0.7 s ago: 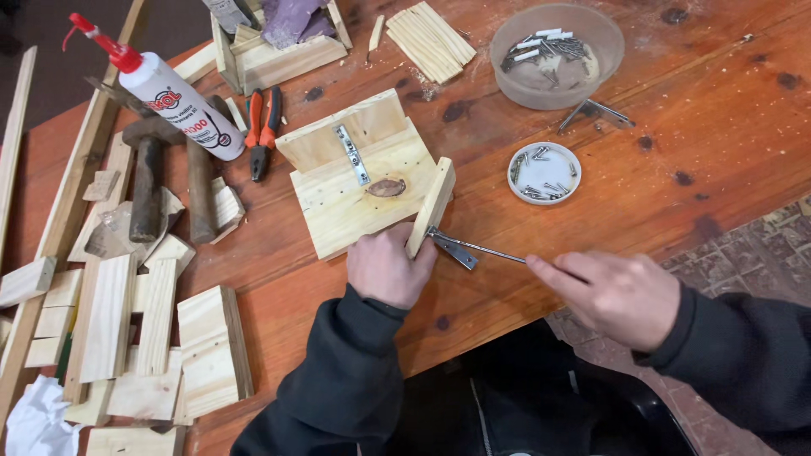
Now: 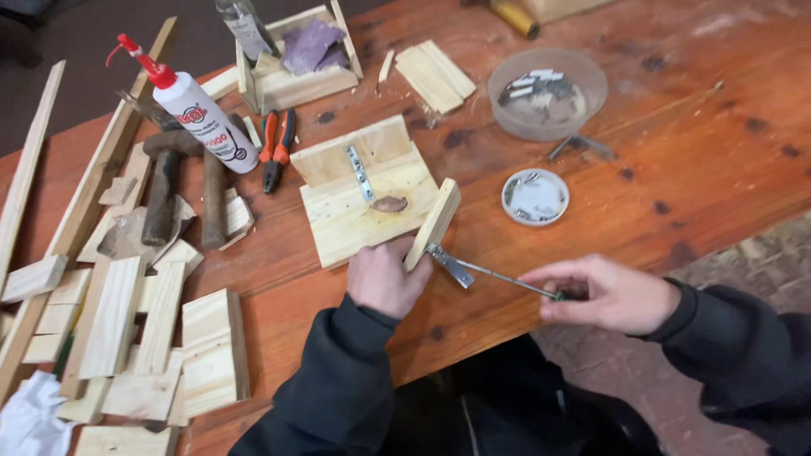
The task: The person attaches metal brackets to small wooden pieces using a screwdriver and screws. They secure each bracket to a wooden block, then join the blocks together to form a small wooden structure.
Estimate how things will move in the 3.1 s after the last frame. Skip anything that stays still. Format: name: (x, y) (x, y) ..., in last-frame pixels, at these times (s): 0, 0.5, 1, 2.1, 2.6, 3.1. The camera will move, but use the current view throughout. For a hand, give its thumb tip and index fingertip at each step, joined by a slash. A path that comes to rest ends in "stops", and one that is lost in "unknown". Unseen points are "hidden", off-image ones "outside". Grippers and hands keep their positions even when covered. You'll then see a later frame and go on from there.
screwdriver: (520, 285) (496, 201) hidden (454, 199) stops
small wooden block with metal bracket: (432, 224) (379, 226) (384, 264) (381, 231) (442, 232) (437, 243)
L-shaped wooden assembly with bracket: (367, 193) (367, 193) (367, 193) (353, 196) (348, 244) (352, 247)
left hand: (423, 255)/(411, 267) (376, 261)/(370, 261) (381, 282)/(381, 265) (347, 272)/(338, 240) (411, 317)/(349, 278) (298, 193)/(302, 211)
right hand: (543, 316)/(516, 282) (513, 228)/(512, 217) (397, 279)/(377, 246) (416, 240)/(419, 218) (442, 237)/(454, 229) (441, 244)/(445, 242)

